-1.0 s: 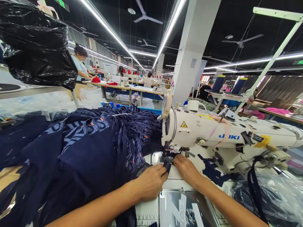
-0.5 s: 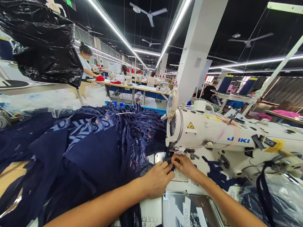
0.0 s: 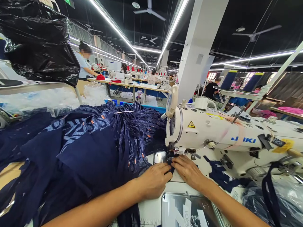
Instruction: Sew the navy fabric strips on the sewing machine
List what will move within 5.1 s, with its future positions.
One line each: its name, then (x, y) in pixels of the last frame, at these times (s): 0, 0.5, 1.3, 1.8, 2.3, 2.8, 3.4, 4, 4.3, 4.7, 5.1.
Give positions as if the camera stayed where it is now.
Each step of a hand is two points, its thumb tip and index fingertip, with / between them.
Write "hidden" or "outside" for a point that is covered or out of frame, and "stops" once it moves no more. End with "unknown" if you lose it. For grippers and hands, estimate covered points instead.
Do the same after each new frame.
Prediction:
navy fabric strip: (170, 164) (171, 161) (170, 157) (168, 158) (169, 157) (169, 157) (170, 156) (169, 158) stops
left hand: (164, 182)/(170, 178) (166, 177)/(171, 174) (169, 170)/(171, 165) (160, 165)/(166, 165) (161, 169)/(169, 165) (161, 171)/(168, 165) (159, 170)/(169, 164) (159, 163)/(168, 159) (159, 161)/(159, 160) (161, 157)/(163, 154) (158, 155)/(164, 153)
right hand: (175, 166)/(171, 167) (178, 163)/(170, 160) (180, 160)/(170, 157) (175, 163)/(169, 161) (176, 165)/(169, 164) (176, 167)/(170, 165) (174, 167)/(169, 164) (175, 160)/(170, 157) (173, 153)/(169, 155) (175, 158)/(170, 157) (175, 157)/(171, 157)

